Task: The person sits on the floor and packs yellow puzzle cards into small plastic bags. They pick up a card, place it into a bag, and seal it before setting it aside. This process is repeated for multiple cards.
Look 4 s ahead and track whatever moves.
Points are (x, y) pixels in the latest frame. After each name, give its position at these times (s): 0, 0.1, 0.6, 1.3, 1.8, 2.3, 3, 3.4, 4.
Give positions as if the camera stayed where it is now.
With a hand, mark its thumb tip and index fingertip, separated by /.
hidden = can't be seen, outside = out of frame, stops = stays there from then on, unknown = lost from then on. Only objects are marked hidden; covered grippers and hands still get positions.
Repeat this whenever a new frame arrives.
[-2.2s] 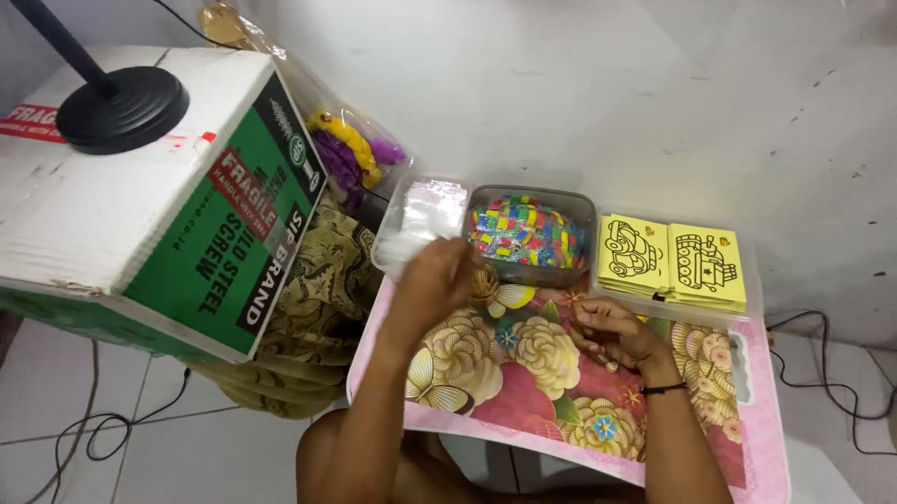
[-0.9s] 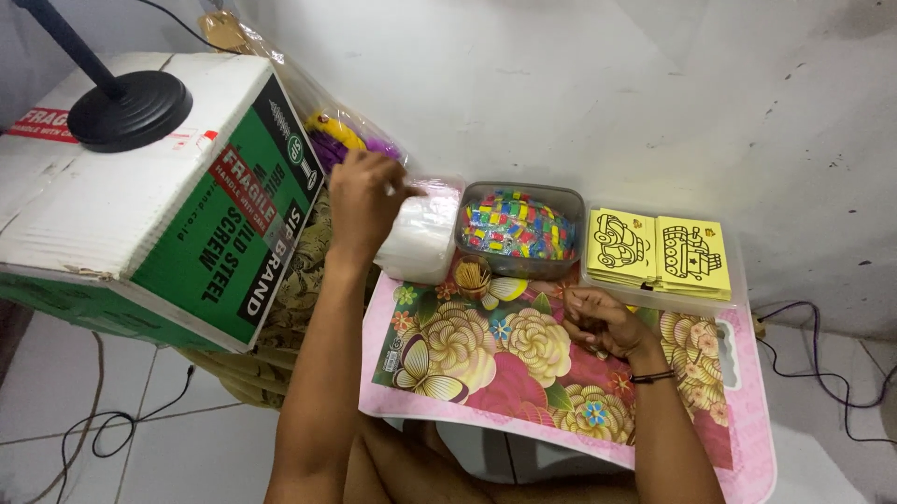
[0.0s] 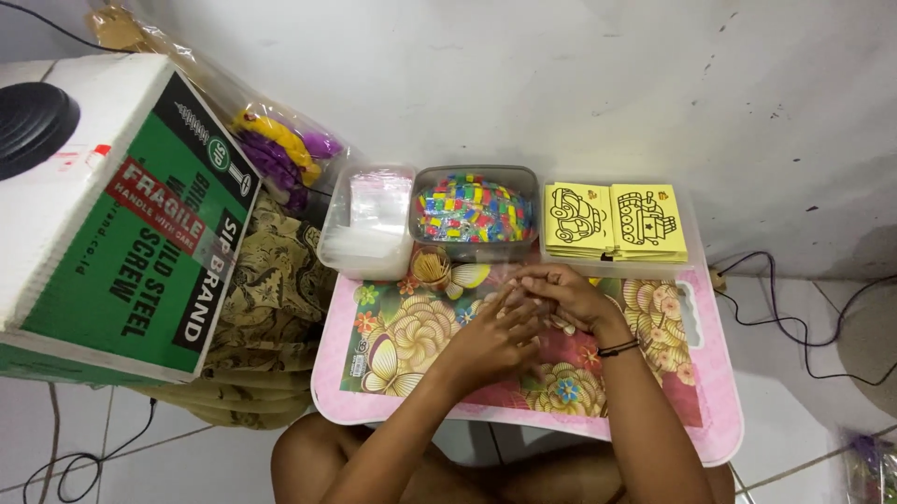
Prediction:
small clear plastic bag: (516, 297) (529, 310) (507, 309) (507, 302) (504, 317) (495, 327) (489, 325) (495, 321) (499, 323)
yellow card with tank drawing: (648, 220) (648, 220) (648, 220) (648, 220) (648, 220) (648, 220) (648, 220) (639, 216) (662, 207)
left hand: (545, 356)/(534, 341) (556, 374)/(541, 326) (499, 282)/(497, 293) (501, 277)/(503, 297) (506, 305)/(502, 313) (503, 301)/(494, 311) (506, 301)/(496, 310) stops
right hand: (531, 279)/(515, 274) (531, 279)/(518, 278) (526, 278)/(515, 272) (525, 287)/(524, 285) (525, 283)/(525, 279) (536, 284)/(515, 268) (594, 231)/(595, 231) (651, 255)/(639, 232) (703, 218)/(666, 207)

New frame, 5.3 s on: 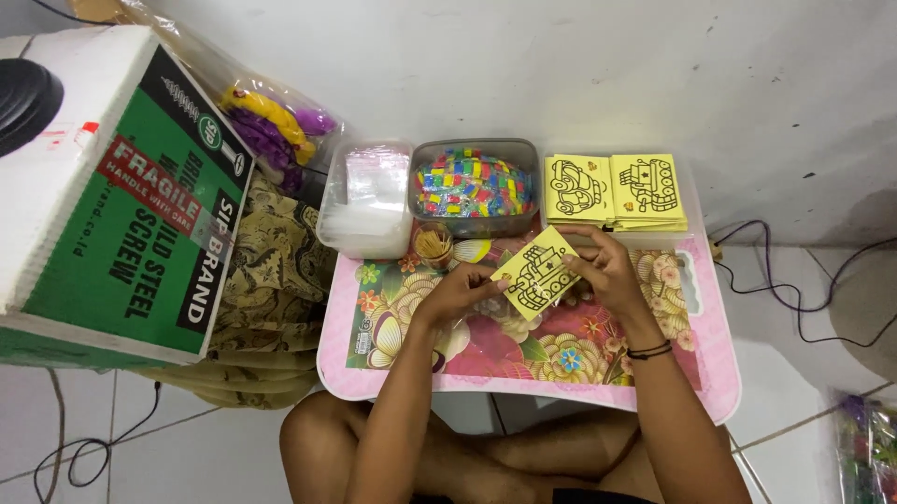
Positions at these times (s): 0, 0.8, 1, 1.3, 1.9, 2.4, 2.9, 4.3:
small clear plastic bag: (516, 297) (505, 302) (503, 305) (517, 283) (525, 263) (531, 266) (530, 275) (529, 283)
yellow card with tank drawing: (538, 272) (502, 305) (499, 307) (511, 286) (509, 270) (509, 273) (510, 280) (507, 288)
left hand: (506, 287)/(507, 297) (504, 279)/(505, 292) (503, 278)/(502, 293) (443, 260)/(492, 267) (484, 281)/(485, 265) (486, 281)/(492, 265) (487, 282)/(494, 265) (481, 284)/(486, 273)
right hand: (565, 259)/(561, 228) (538, 291)/(530, 280) (539, 299)/(531, 280) (552, 272)/(548, 252) (576, 247)/(575, 245) (623, 216)/(609, 231) (517, 185)/(519, 178) (599, 267)/(601, 243)

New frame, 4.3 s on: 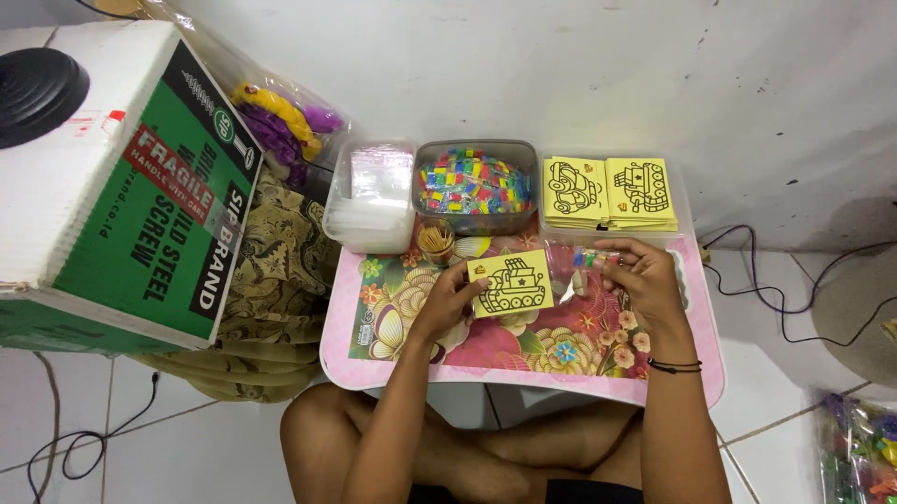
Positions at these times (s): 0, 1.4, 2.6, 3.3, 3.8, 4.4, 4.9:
small clear plastic bag: (530, 280) (527, 289) (522, 296) (524, 297) (523, 296) (516, 287) (526, 277)
strip of multicoloured packets: (594, 259) (527, 285) (503, 278) (511, 281) (506, 283) (496, 273) (496, 265)
right hand: (598, 264)/(599, 241) (541, 295)/(541, 272) (523, 289)/(525, 273) (526, 284)/(528, 278) (520, 283)/(527, 274) (514, 291)/(524, 287) (588, 260)/(581, 240)

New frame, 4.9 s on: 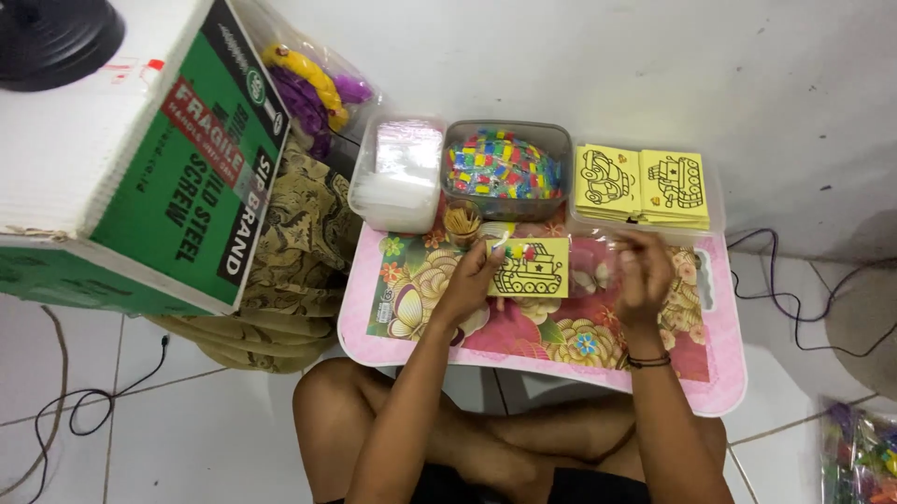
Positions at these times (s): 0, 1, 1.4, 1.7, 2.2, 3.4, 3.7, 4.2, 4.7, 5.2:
small clear plastic bag: (547, 267) (529, 278) (529, 277) (532, 269) stops
thin wooden stick: hidden hidden hidden (476, 223) (472, 207) (604, 270) (584, 263) hidden hidden hidden
left hand: (496, 253)/(505, 242) (497, 259)/(506, 235) (496, 256)/(504, 240) (494, 250)/(507, 238) (490, 248)/(502, 236) (485, 248)/(492, 230) (484, 245)/(491, 227) (488, 264)/(486, 240) (507, 281)/(502, 243) (509, 273)/(506, 234)
right hand: (617, 255)/(610, 234) (482, 237)/(476, 227) (481, 233)/(478, 229) (495, 219)/(503, 215) (484, 207)/(488, 205) (608, 267)/(608, 264) (565, 272)/(568, 263) (540, 287)/(544, 276) stops

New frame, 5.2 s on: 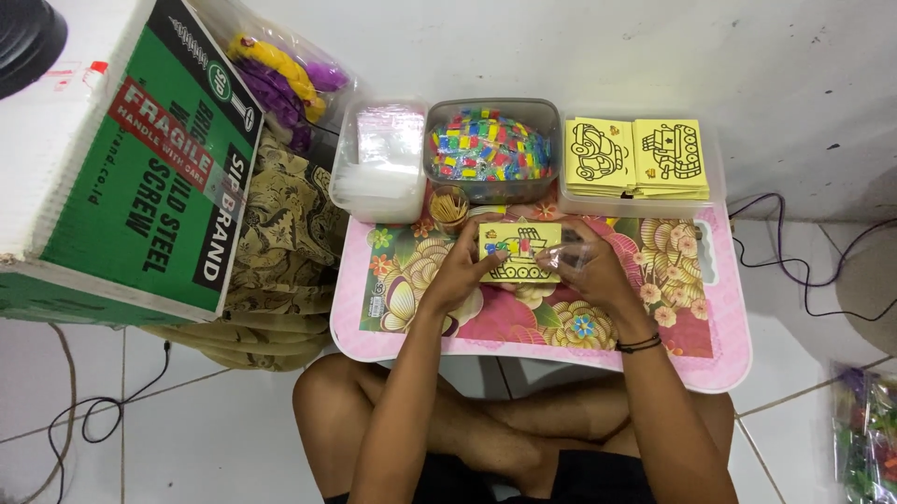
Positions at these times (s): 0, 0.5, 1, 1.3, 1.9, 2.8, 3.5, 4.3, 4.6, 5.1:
small clear plastic bag: (533, 253) (529, 251) (533, 257) (530, 255) (530, 252) (550, 236) (537, 281) stops
yellow card with tank drawing: (520, 253) (519, 251) (522, 257) (520, 254) (521, 252) (551, 234) (539, 285) (535, 291) (537, 290) (536, 282)
strip of multicoloured packets: (509, 248) (507, 245) (508, 249) (507, 246) (507, 237) (537, 250) (534, 299) (529, 306) (532, 306) (529, 294)
left hand: (506, 258)/(502, 217) (508, 247)/(503, 200) (507, 259)/(504, 212) (500, 253)/(496, 211) (503, 252)/(499, 211) (511, 256)/(513, 246) (497, 243)/(510, 244) (506, 252)/(500, 219) (498, 249)/(492, 236) (504, 254)/(504, 224)
right hand: (540, 269)/(540, 257) (548, 255)/(543, 253) (547, 256)/(539, 224) (553, 254)/(532, 249) (547, 256)/(528, 235) (594, 230)/(655, 198) (564, 251)/(585, 209) (549, 261)/(544, 238) (549, 263)/(553, 235) (552, 258)/(558, 235)

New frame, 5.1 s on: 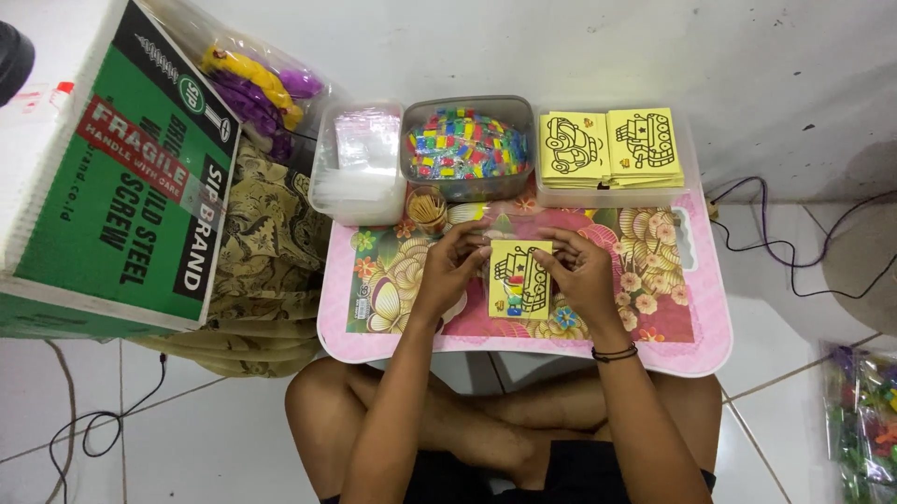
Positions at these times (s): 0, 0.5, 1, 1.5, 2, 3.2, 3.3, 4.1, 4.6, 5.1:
small clear plastic bag: (519, 276) (522, 282) (527, 280) (513, 272) (519, 260) (519, 255) (519, 255) (526, 255) (679, 255) (776, 291)
yellow card with tank drawing: (520, 279) (523, 282) (528, 280) (514, 272) (521, 260) (521, 255) (521, 255) (528, 255) (681, 254) (776, 291)
strip of multicoloured packets: (514, 291) (519, 296) (524, 294) (509, 284) (515, 275) (516, 270) (516, 270) (523, 271) (666, 268) (760, 302)
left hand: (488, 252)/(487, 223) (483, 243)/(493, 243) (497, 257)/(487, 230) (488, 249)/(494, 231) (494, 260)/(495, 222) (493, 257)/(496, 217) (490, 254)/(496, 218) (487, 251)/(493, 217) (481, 250)/(488, 222) (473, 256)/(476, 237)
right hand: (535, 254)/(540, 231) (533, 252)/(538, 241) (539, 248)/(546, 237) (547, 252)/(549, 229) (544, 253)/(540, 235) (549, 249)/(548, 234) (549, 249)/(548, 235) (555, 248)/(552, 234) (721, 253)/(724, 238) (812, 293)/(816, 280)

